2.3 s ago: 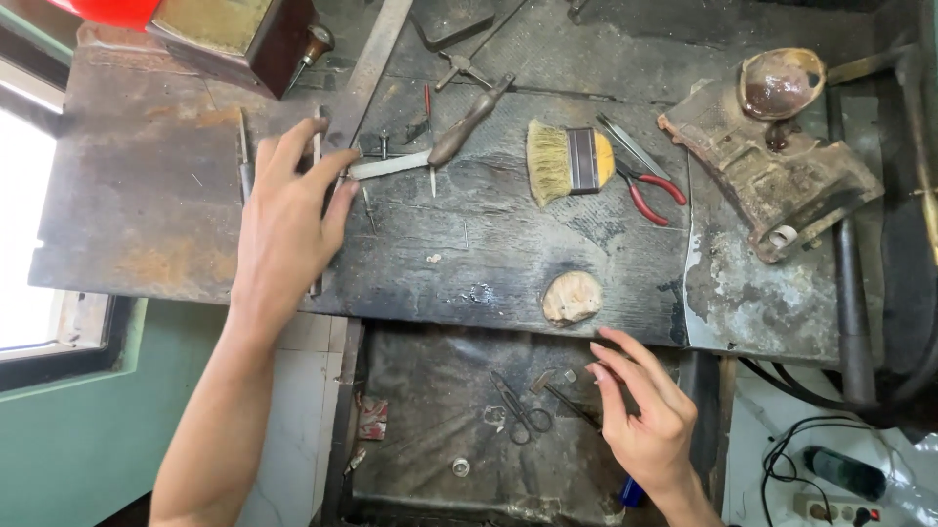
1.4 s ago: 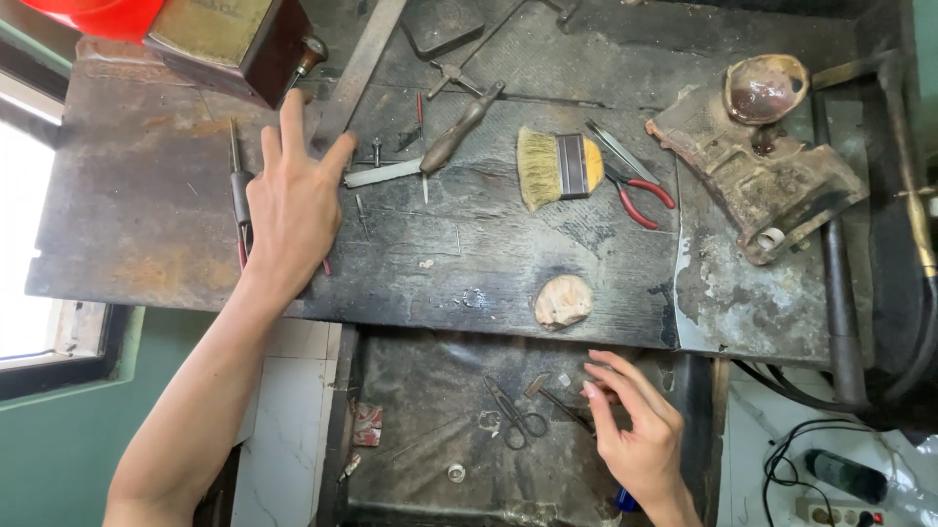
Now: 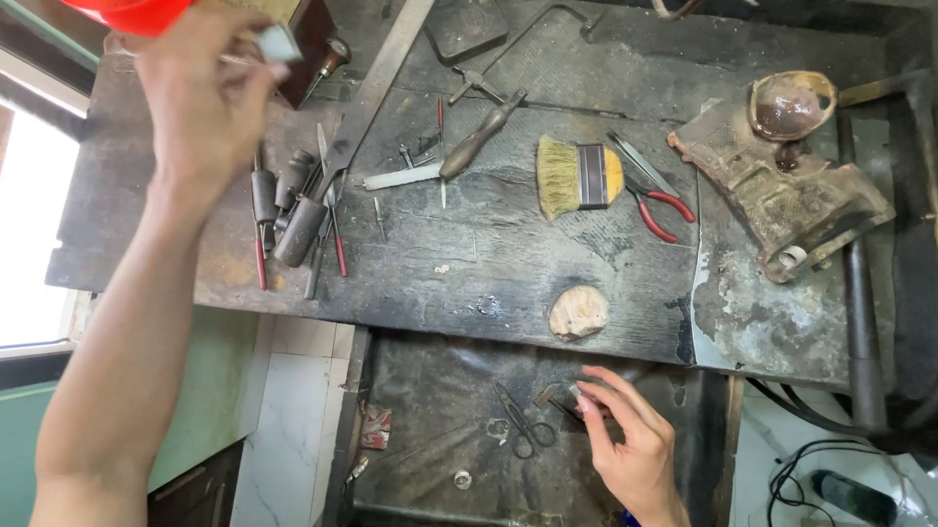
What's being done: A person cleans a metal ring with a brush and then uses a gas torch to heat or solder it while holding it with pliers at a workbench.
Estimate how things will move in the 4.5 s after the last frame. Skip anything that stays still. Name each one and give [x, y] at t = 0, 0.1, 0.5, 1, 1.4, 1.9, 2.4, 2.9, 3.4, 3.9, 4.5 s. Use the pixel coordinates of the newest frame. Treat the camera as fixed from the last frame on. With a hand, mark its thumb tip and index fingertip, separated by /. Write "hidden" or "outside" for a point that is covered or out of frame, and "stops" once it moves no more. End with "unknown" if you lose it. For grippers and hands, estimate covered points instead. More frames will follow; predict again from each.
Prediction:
small square metal tray: [278, 42] hidden hidden hidden hidden hidden hidden [507, 271] stops
right hand: [583, 400]/[579, 386] [585, 402]/[582, 389] [593, 404]/[588, 392] [601, 405]/[598, 394] [599, 406]/[597, 395] [595, 402]/[592, 391] [597, 408]/[594, 396] [599, 412]/[604, 387] [620, 405]/[632, 375] [641, 405]/[621, 353] [563, 407]/[577, 373]

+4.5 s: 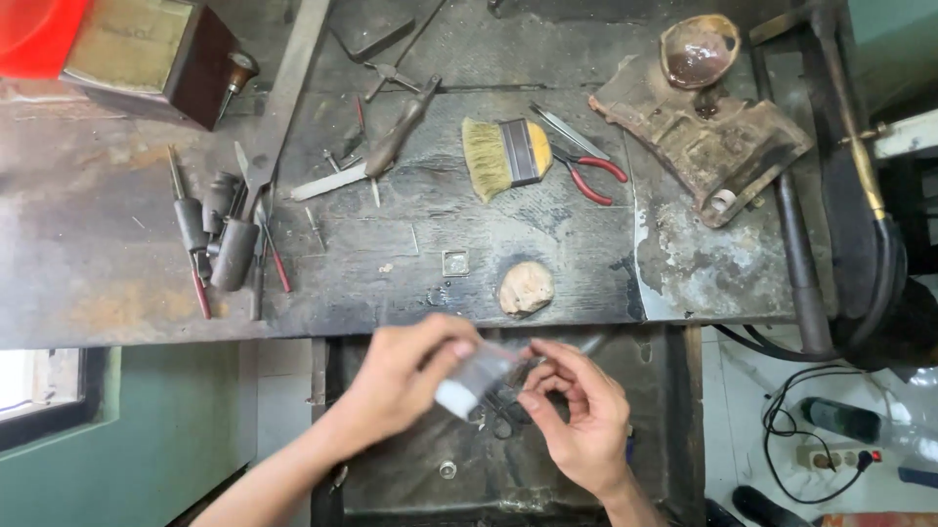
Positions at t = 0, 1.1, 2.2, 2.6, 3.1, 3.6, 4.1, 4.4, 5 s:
small plastic bag of white powder: [478, 379] [502, 391] [505, 396] [502, 403] [502, 393] [501, 401] [497, 395] [496, 396] [482, 387]
left hand: [459, 340]/[468, 335] [480, 388]/[483, 371] [484, 393]/[490, 379] [489, 399]/[494, 385] [478, 384]/[486, 374] [486, 401]/[490, 381] [490, 404]/[490, 381] [488, 396]/[489, 390] [470, 384]/[478, 376]
right hand: [522, 388]/[532, 352] [560, 379]/[548, 350] [550, 392]/[556, 347] [523, 398]/[544, 367] [543, 396]/[546, 384] [520, 409]/[509, 396] [510, 399]/[508, 390] [500, 402]/[501, 397] [492, 390]/[500, 395]

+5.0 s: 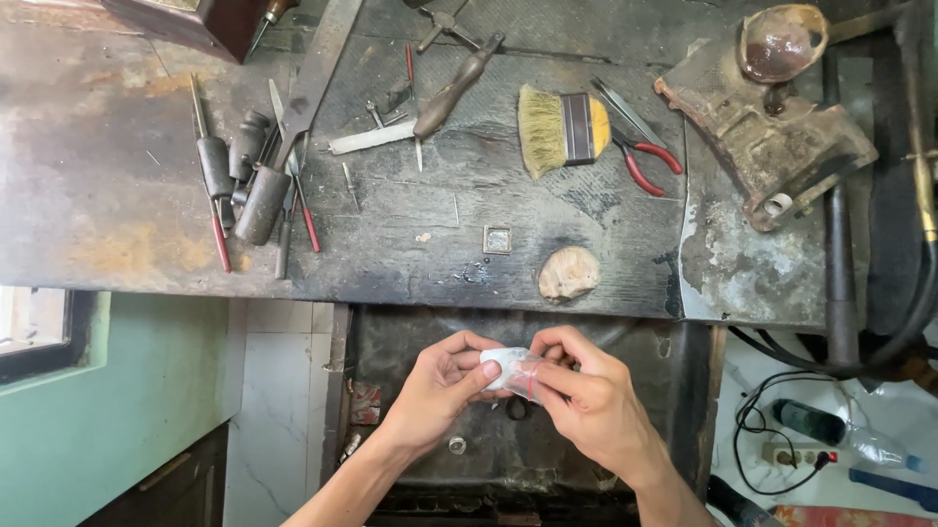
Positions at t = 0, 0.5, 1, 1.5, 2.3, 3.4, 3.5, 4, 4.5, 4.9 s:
small plastic bag of white powder: [511, 370] [501, 367] [504, 369] [501, 366] [467, 371] [471, 373] [464, 370] [464, 366] [468, 360] [473, 375]
left hand: [498, 366]/[504, 358] [477, 360]/[485, 351] [479, 362]/[486, 352] [476, 360]/[484, 350] [491, 406]/[484, 354] [495, 395]/[494, 368] [492, 392]/[488, 365] [496, 395]/[489, 351] [467, 376]/[488, 352] [484, 387]/[492, 366]
right hand: [524, 375]/[533, 381] [519, 329]/[519, 313] [493, 239]/[495, 231] [495, 236]/[496, 234] [486, 381]/[482, 376] [514, 375]/[492, 357] [527, 369]/[503, 346] [527, 367]/[510, 334] [510, 389]/[524, 341] [504, 385]/[510, 378]

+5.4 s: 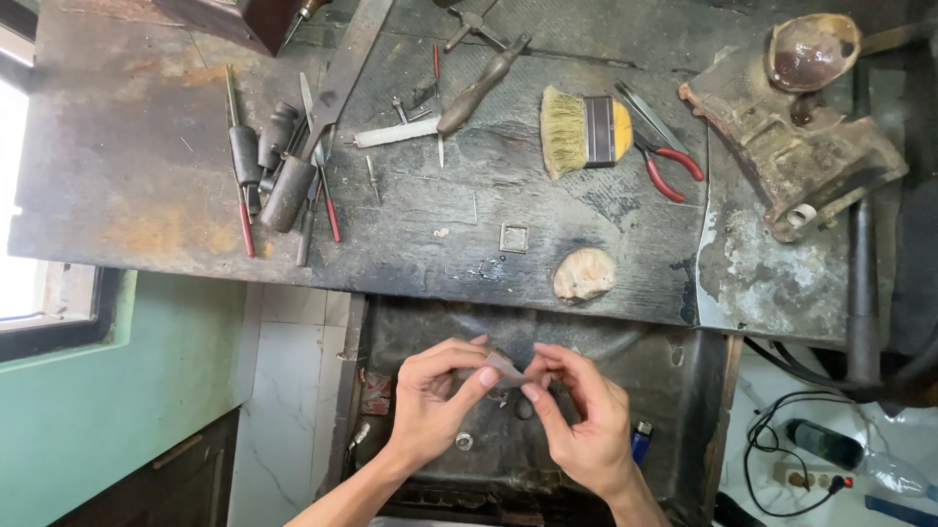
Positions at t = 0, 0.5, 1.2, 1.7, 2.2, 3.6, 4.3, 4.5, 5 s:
small plastic bag of white powder: [504, 372] [506, 383] [395, 141] outside stops
metal tweezers: [649, 119] [649, 119] [649, 119] [649, 119] [649, 119] [546, 313] [546, 304] [558, 269] [550, 257]
left hand: [499, 373]/[505, 376] [504, 390]/[502, 395] [384, 114]/[383, 113] [358, 69]/[327, 56] [446, 255]/[437, 234] [477, 250]/[488, 214] [481, 252]/[487, 223] [504, 260]/[500, 208] [506, 255]/[506, 205]
right hand: [531, 385]/[534, 357] [517, 390]/[516, 389] [538, 388]/[550, 338] [552, 380]/[563, 360] [595, 338]/[604, 309] [549, 327]/[555, 316] [551, 312]/[560, 307] [555, 269]/[563, 267] [550, 260]/[554, 256]

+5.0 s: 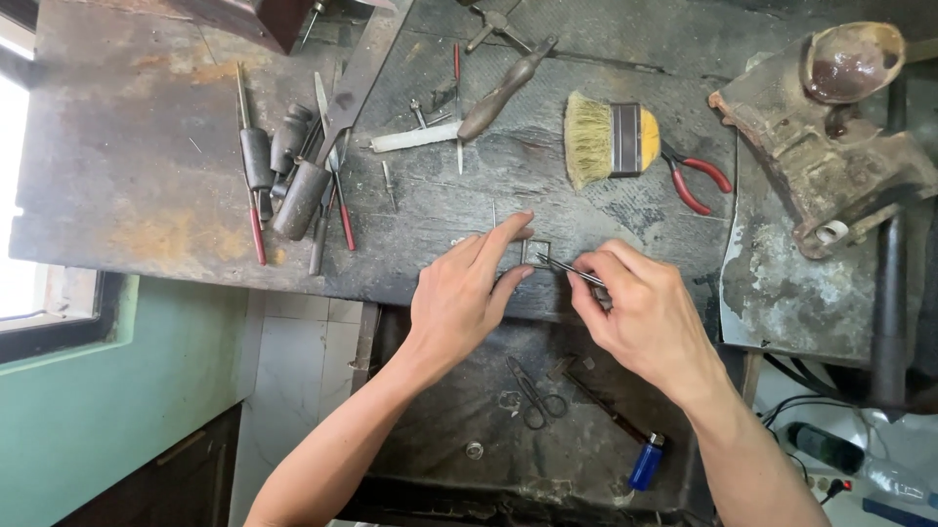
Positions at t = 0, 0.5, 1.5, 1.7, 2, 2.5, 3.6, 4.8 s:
metal tweezers: [573, 271] [569, 268] [571, 267] [571, 267] [585, 274] [852, 314] [836, 281] [664, 265]
left hand: [528, 268]/[530, 217] [528, 268]/[528, 217] [530, 269]/[530, 216] [530, 269]/[530, 218] [529, 271]/[528, 217] [526, 265]/[521, 219] [528, 267]/[522, 224] [515, 262]/[511, 230]
right hand: [573, 274]/[577, 270] [572, 271]/[574, 267] [570, 268]/[575, 266] [569, 266]/[574, 266] [584, 274]/[585, 275] [845, 305]/[851, 311] [834, 276]/[841, 278] [765, 332]/[777, 346]

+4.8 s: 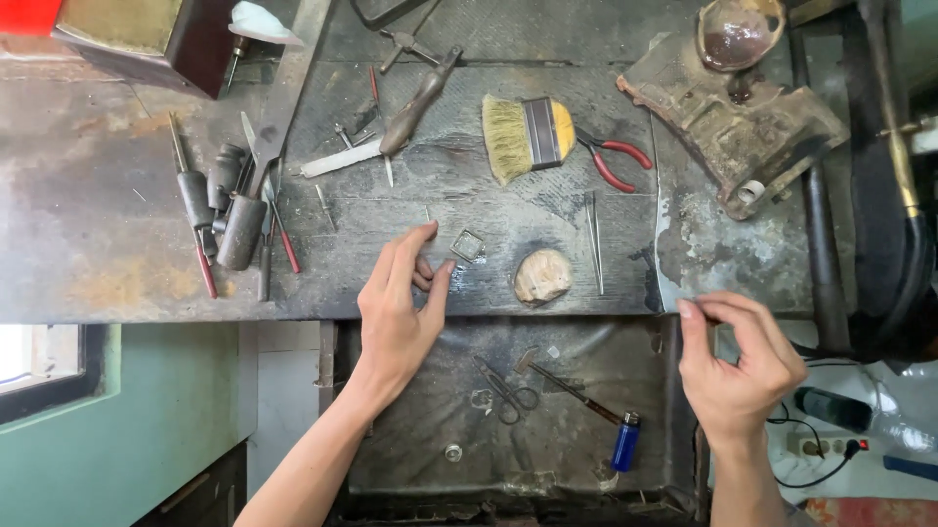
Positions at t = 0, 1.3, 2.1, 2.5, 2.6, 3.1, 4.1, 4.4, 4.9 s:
gas torch with brass stem: [891, 114] [912, 125] outside [853, 347] [835, 341] [804, 326] [789, 342] [800, 352] [804, 352]
blue lighter: [624, 442] [624, 442] [624, 442] [624, 442] [624, 442] outside [774, 311] [784, 250] [786, 255]
left hand: [445, 263]/[433, 233] [521, 407]/[530, 364] outside/[810, 433] [794, 417]/[825, 413] [782, 407]/[825, 405] [780, 409]/[773, 359] [756, 431]/[764, 395] [761, 440]/[765, 410] [761, 441]/[774, 404]
right hand: [689, 295]/[703, 308] [909, 253]/outside [846, 429]/[886, 428] [662, 508]/[670, 503] [646, 503]/[654, 493] outside/[721, 475] [772, 247]/[782, 246] [762, 245]/[787, 236] [768, 246]/[778, 221]

